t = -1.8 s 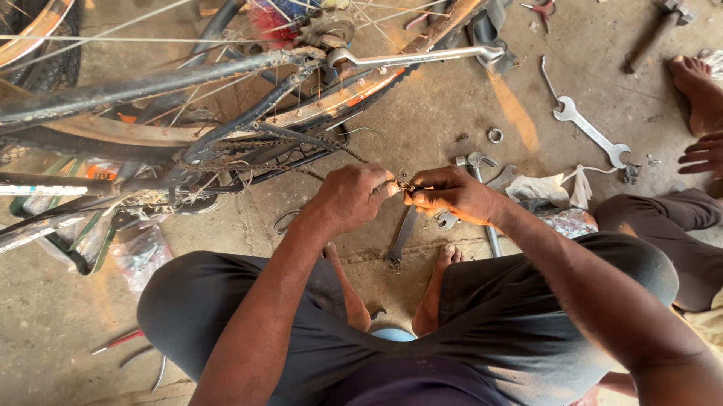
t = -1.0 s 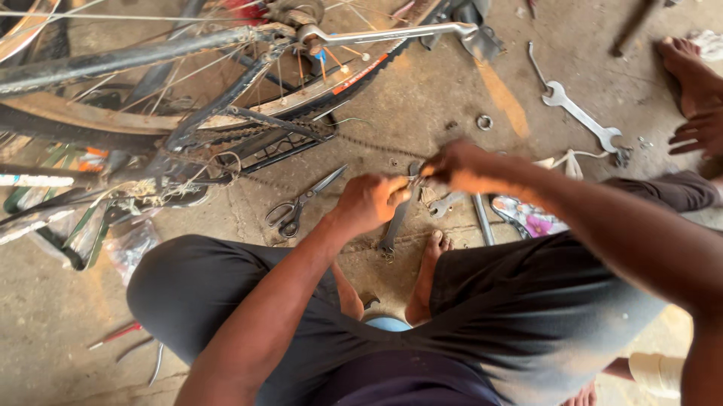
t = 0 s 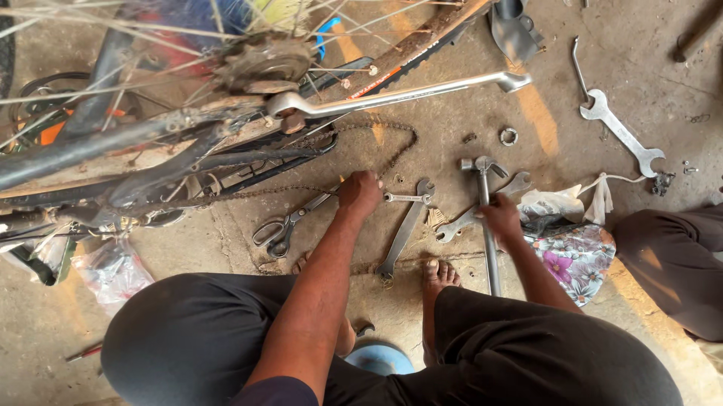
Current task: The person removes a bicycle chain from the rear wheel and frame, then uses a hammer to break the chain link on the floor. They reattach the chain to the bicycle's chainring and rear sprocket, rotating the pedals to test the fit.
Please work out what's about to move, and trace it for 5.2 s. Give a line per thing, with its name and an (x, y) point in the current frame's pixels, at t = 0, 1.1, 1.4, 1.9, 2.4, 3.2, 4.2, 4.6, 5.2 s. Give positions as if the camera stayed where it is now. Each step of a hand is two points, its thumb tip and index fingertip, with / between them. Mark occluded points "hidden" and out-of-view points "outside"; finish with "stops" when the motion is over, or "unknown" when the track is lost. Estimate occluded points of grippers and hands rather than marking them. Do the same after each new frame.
steel claw hammer: (487, 209) (429, 196) (442, 188) (445, 184) (428, 195) (472, 174) (472, 174) (472, 174) (458, 195)
right hand: (473, 200)/(478, 196) (421, 193)/(423, 188) (431, 187)/(432, 178) (433, 186)/(441, 153) (420, 199)/(417, 169) (431, 174)/(431, 167) (389, 166)/(385, 158) (421, 154)/(421, 140) (443, 198)/(450, 180)

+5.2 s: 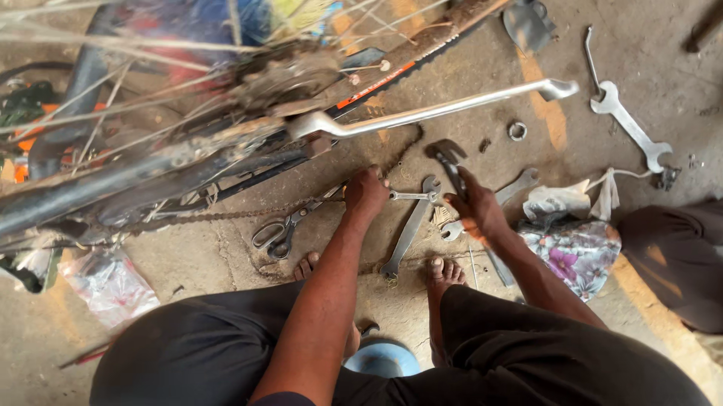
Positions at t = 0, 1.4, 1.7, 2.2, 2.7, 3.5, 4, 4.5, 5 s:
rusty bicycle chain: (395, 162) (395, 160) (392, 161) (395, 160) (395, 156) (393, 164) (409, 176) (419, 173) (453, 145)
steel claw hammer: (465, 192) (461, 198) (456, 196) (439, 197) (462, 189) (460, 186) (479, 174) stops
left hand: (386, 181)/(378, 172) (384, 179)/(382, 168) (384, 180)/(380, 177) (384, 181)/(382, 180) (383, 171)/(379, 170) (388, 179)/(381, 180) (404, 187)/(395, 186) (414, 190)/(409, 178) (454, 167)/(445, 155)
right hand: (448, 193)/(455, 175) (440, 192)/(453, 167) (431, 196)/(442, 169) (426, 190)/(426, 176) (446, 184)/(456, 163) (449, 185)/(458, 167) (442, 170)/(435, 173) (439, 149)/(438, 160) (476, 155)/(471, 140)

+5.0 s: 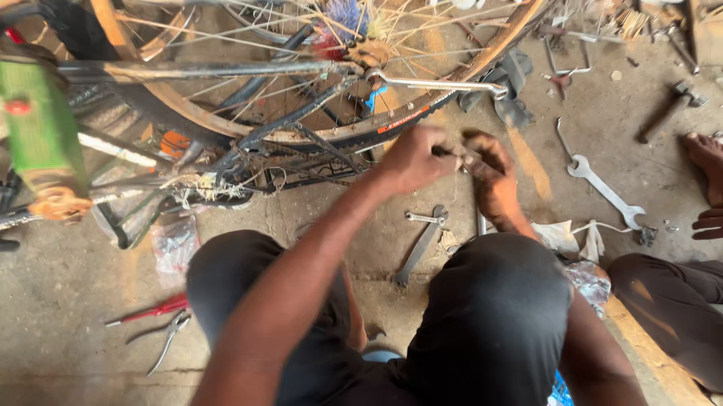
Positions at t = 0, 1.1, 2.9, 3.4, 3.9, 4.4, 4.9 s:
rusty bicycle chain: (452, 152) (471, 105) outside outside (273, 28) (249, 40) (195, 50)
green pedal with crank: (34, 124) (34, 124) (34, 124) (34, 124) (18, 112) (90, 167) outside
left hand: (452, 163)/(447, 159) (427, 146)/(433, 112) unknown
right hand: (467, 160)/(465, 153) (550, 85)/(543, 76) (199, 3)/outside outside (371, 44)/(372, 17) (409, 40)/(393, 15) (410, 54)/(406, 37)

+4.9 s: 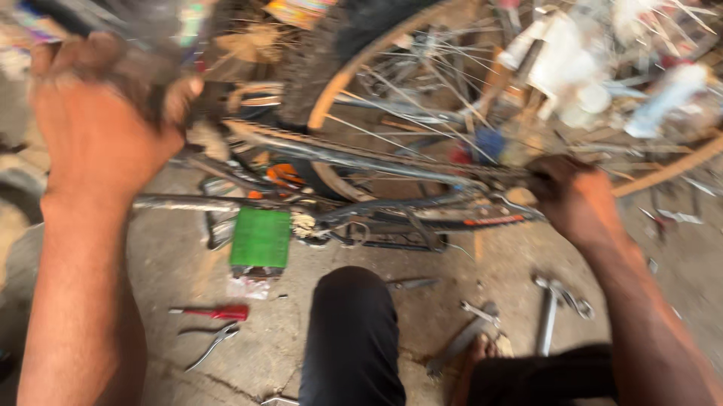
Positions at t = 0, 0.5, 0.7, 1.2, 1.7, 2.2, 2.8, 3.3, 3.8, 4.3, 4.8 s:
rusty bicycle chain: (361, 147) (339, 151) (338, 150) (365, 152) (361, 121) (340, 133) (358, 127) (367, 122) (368, 119) (363, 125) (356, 117)
left hand: (188, 99)/(167, 85) (93, 52)/(87, 82) (160, 78)/(149, 97) (243, 138)/(228, 112) (208, 131)/(189, 105) (197, 85)/(192, 63) (247, 91)/(214, 75) (230, 76)/(207, 60) (223, 75)/(202, 59) (231, 84)/(215, 63) (212, 66)/(207, 67)
right hand: (530, 182)/(530, 167) (532, 180)/(535, 168) (532, 173)/(536, 164) (528, 179)/(537, 169) (525, 190)/(524, 180) (521, 185)/(525, 177) (526, 185)/(531, 177) (531, 183)/(539, 177) (547, 176)/(553, 168) (526, 184)/(531, 176) (521, 188)/(525, 177)

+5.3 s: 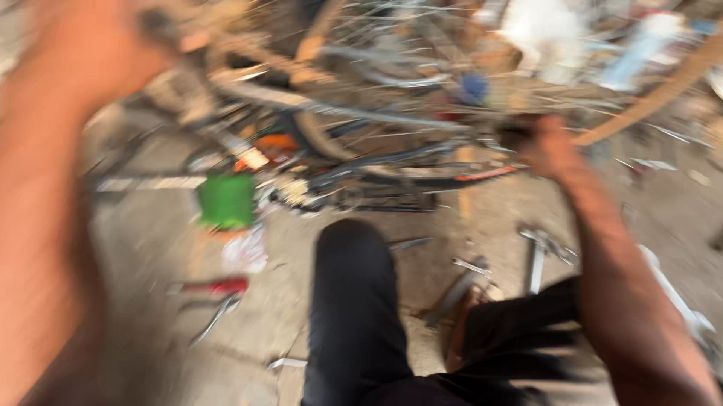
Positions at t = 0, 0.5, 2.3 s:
rusty bicycle chain: (328, 81) (334, 71) (451, 150)
left hand: (182, 50)/(173, 18) (213, 37)/(163, 42) (227, 157)/(214, 152)
right hand: (506, 137)/(506, 128) (518, 142)/(511, 123) (477, 123)/(470, 123)

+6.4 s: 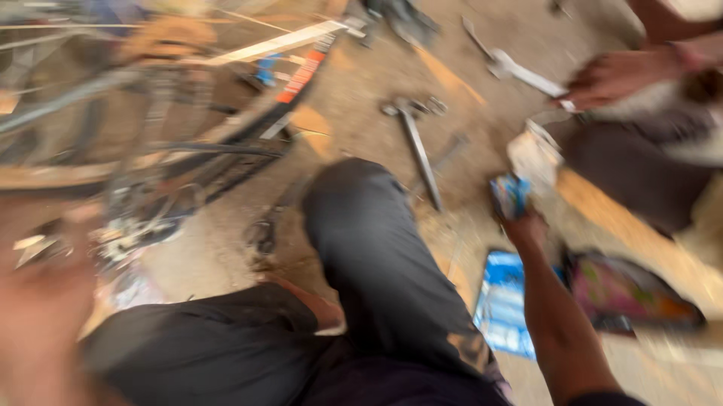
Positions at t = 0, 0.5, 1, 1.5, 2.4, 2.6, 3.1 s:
small blue packet: (511, 196) (456, 196) (368, 133) (291, 163) hidden hidden hidden
left hand: (118, 210)/(84, 209) (182, 234)/(165, 217) (167, 238)/(150, 219) (139, 229)/(113, 211) outside outside outside
right hand: (490, 211)/(523, 209) (454, 192)/(451, 192) (391, 143)/(395, 135) (287, 73)/(280, 55) outside outside outside

